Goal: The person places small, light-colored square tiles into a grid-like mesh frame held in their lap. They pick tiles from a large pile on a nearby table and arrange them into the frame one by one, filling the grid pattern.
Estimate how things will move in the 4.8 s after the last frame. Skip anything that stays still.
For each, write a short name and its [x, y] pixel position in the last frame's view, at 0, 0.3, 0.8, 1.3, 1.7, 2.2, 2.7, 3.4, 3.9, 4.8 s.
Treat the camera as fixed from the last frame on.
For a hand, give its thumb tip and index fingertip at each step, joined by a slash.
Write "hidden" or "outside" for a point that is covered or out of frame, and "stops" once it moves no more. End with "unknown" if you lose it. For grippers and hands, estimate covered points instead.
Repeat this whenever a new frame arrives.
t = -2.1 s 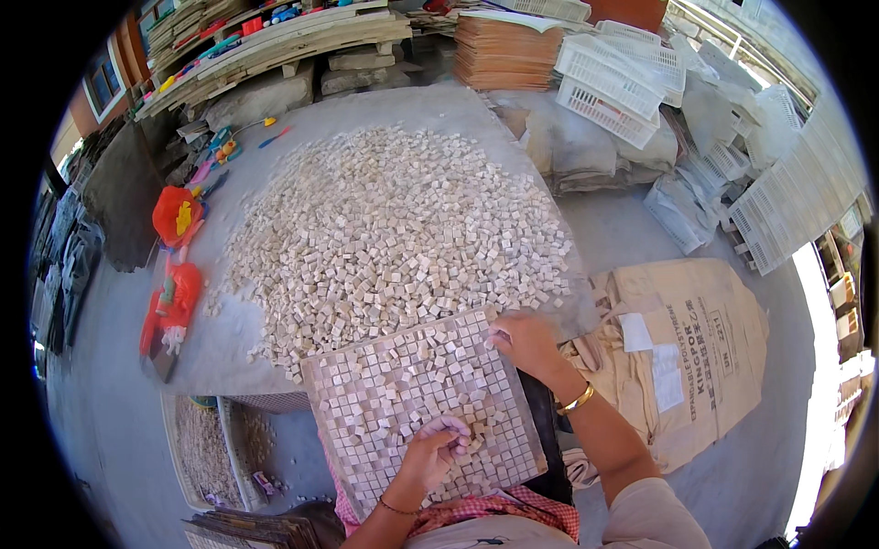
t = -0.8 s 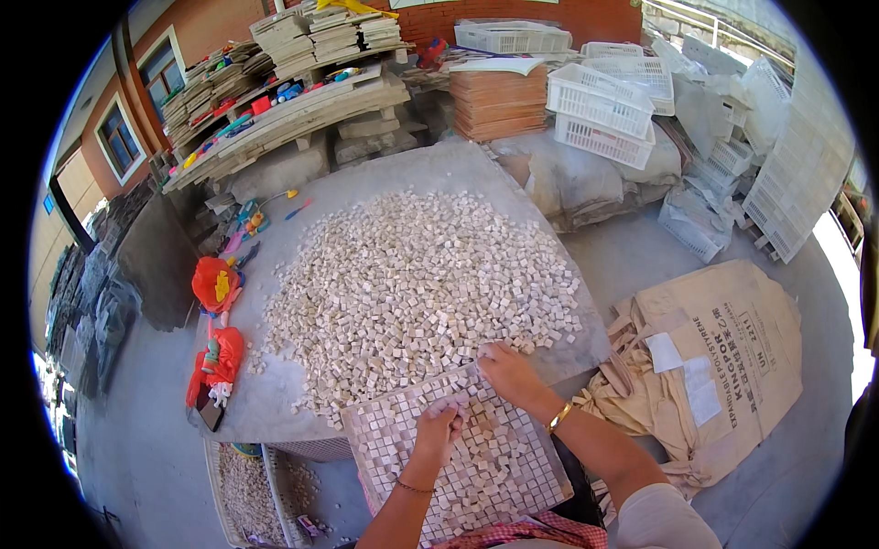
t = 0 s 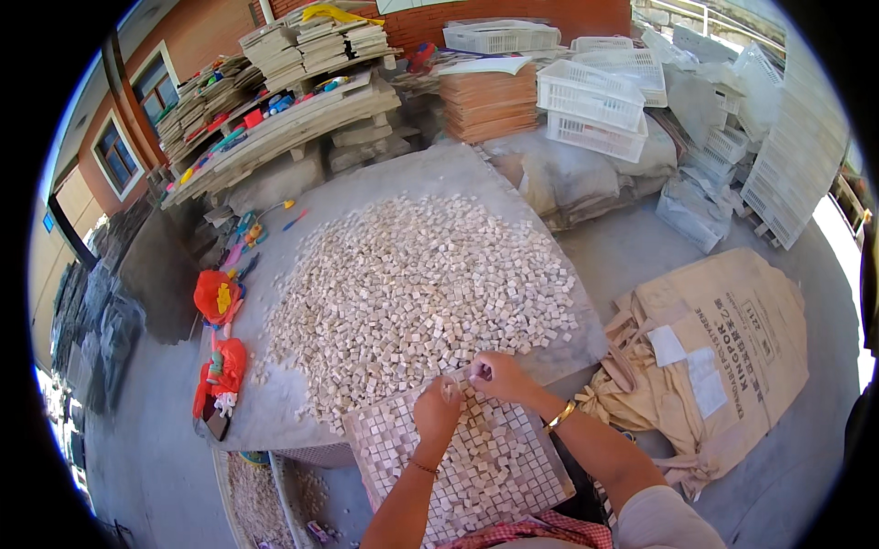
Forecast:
handful of small stone tiles: [450, 393] [432, 432] [473, 453] [493, 461] [489, 466] [484, 475] [484, 477] stops
left hand: [456, 390]/[449, 382] [443, 431]/[434, 419] [480, 446]/[482, 442] [480, 444]/[498, 441] [478, 451]/[496, 442] [474, 458]/[494, 454] [474, 460]/[492, 455] [469, 461]/[485, 457] stops
right hand: [475, 378]/[479, 378] [480, 380]/[484, 381] [486, 383]/[488, 382] [487, 422]/[483, 411] [494, 404]/[495, 397] [495, 417]/[491, 411] [490, 411]/[485, 403] [494, 418]/[489, 409] [506, 402]/[503, 409] [488, 386]/[489, 380]

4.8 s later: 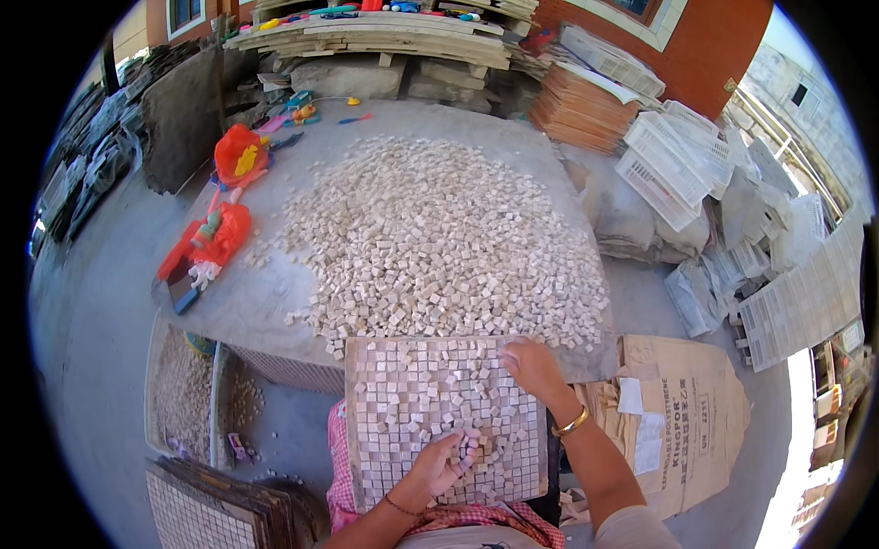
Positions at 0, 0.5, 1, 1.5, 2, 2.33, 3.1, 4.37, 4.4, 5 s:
right hand: [503, 363]/[506, 358] [505, 358]/[501, 343] [508, 356]/[505, 348] [503, 350]/[505, 346] [497, 351]/[497, 349] [494, 344]/[493, 341] [488, 364]/[485, 349] [483, 392]/[487, 380] [483, 392]/[486, 380] [474, 396]/[477, 383]

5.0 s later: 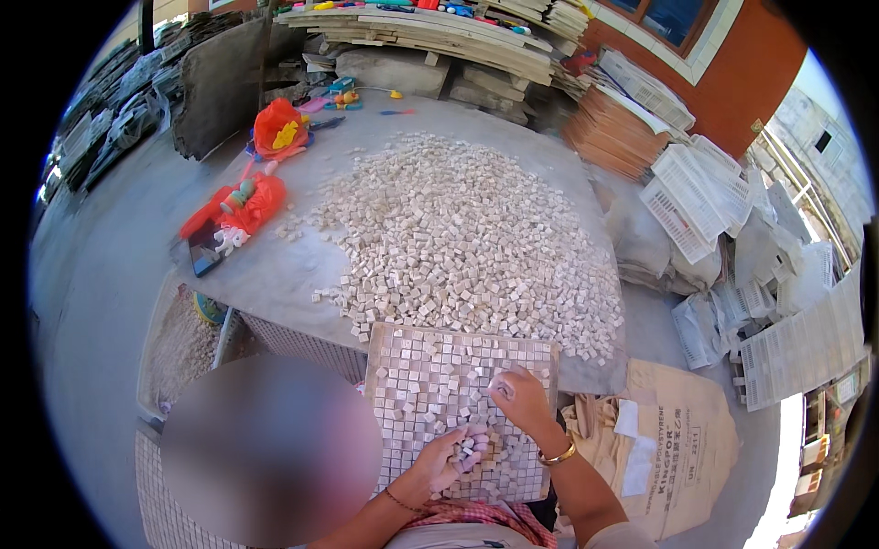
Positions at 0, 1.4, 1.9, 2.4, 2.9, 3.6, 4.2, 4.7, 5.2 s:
left hand: [462, 428]/[483, 431] [458, 429]/[472, 435] [458, 429]/[471, 434] [459, 428]/[472, 434] [466, 435]/[476, 435] [467, 433]/[484, 439] [457, 433]/[474, 432] [458, 438]/[472, 444] [454, 435]/[468, 441]
right hand: [489, 394]/[493, 382] [518, 368]/[520, 359] [514, 364]/[516, 357] [517, 361]/[519, 359] [502, 381]/[499, 376] [492, 385]/[490, 371] [487, 373]/[487, 362] [496, 382]/[492, 372] [494, 382]/[497, 375]

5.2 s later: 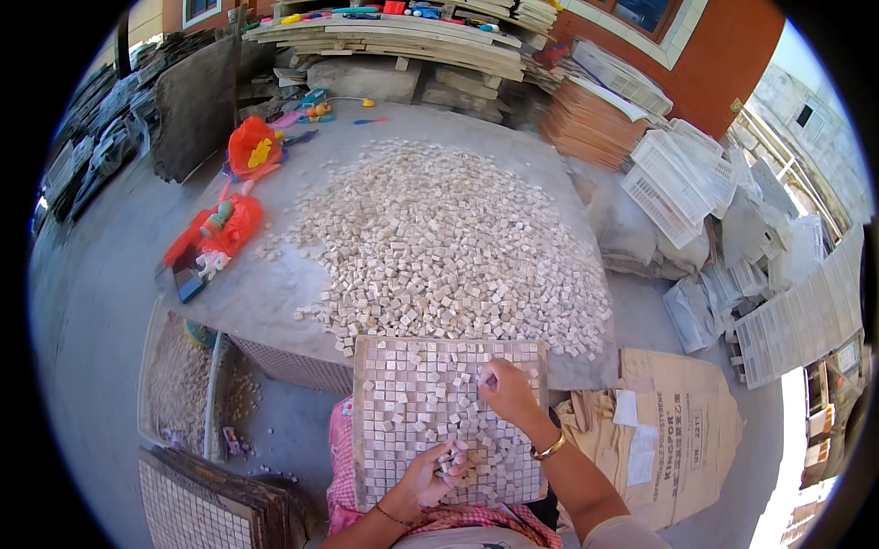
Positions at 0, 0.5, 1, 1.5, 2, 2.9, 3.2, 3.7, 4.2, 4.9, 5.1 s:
handful of small stone tiles: [450, 464] [448, 461] [432, 479] [424, 479] [420, 477] [425, 455] [433, 458] [433, 462] [435, 464] hidden hidden
left hand: [446, 442]/[461, 447] [443, 441]/[460, 441] [429, 455]/[443, 464] [419, 459]/[428, 460] [416, 457]/[426, 458] [421, 435]/[434, 432] [425, 437]/[437, 432] [424, 443]/[438, 439] [429, 445]/[446, 441] [191, 383]/[191, 377] [399, 449]/[398, 426]
right hand: [483, 386]/[486, 379] [474, 395]/[477, 385] [494, 383]/[495, 374] [495, 355]/[490, 357] [476, 351]/[479, 344] [472, 385]/[472, 378] [443, 446]/[440, 439] [461, 457]/[465, 433] [464, 460]/[468, 441] [490, 451]/[488, 446] [481, 447]/[476, 449]

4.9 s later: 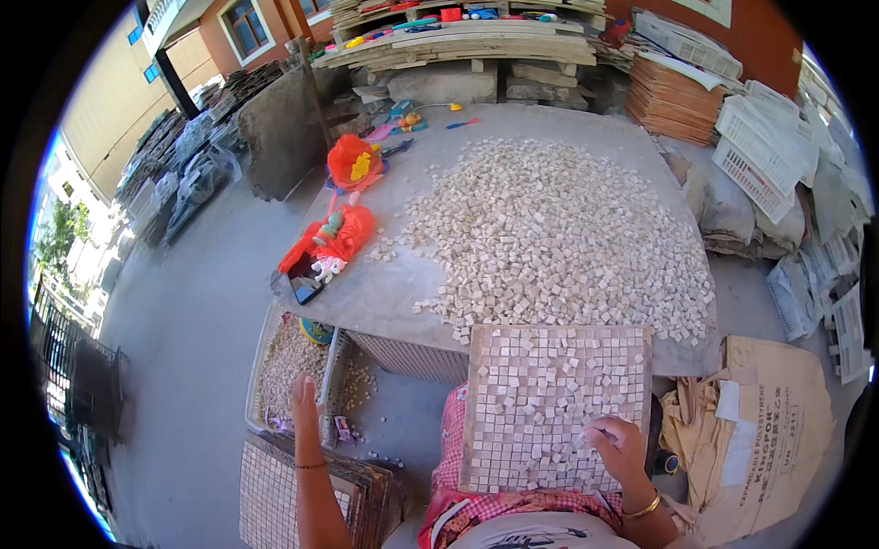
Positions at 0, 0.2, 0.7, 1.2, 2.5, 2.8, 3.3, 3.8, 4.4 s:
left hand: [306, 378]/[305, 374] [503, 433]/[504, 411] [553, 460]/[557, 444] [549, 459]/[555, 444] [520, 452]/[524, 444] stops
right hand: [588, 435]/[587, 431] [580, 431]/[575, 433] [574, 453]/[569, 444] [567, 459]/[569, 448] [592, 334]/[589, 335] [584, 337]/[586, 335] [583, 335]/[583, 331] stops

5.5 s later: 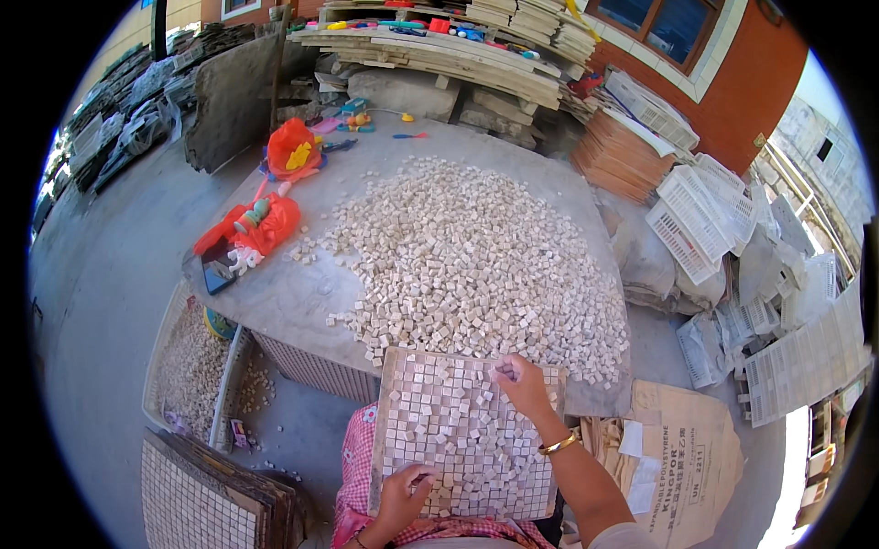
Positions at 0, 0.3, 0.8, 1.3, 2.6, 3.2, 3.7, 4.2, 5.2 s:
small light square tile: [496, 373] [506, 372] [506, 372] [501, 367] [487, 376] [476, 369] [486, 371] [483, 366] hidden
left hand: [430, 479]/[433, 472] [430, 479]/[434, 473] [428, 478]/[432, 473] [428, 477]/[431, 472] [428, 479]/[431, 474] [425, 477]/[429, 470] [424, 477]/[427, 471] [413, 475]/[417, 470] [457, 370]/[459, 369]
right hand: [495, 375]/[496, 371] [507, 367]/[503, 372] [508, 369]/[506, 370] [504, 363]/[503, 367] [489, 378]/[492, 372] [477, 372]/[480, 367] [488, 371]/[492, 370] [483, 374]/[485, 373] [531, 463]/[522, 466]

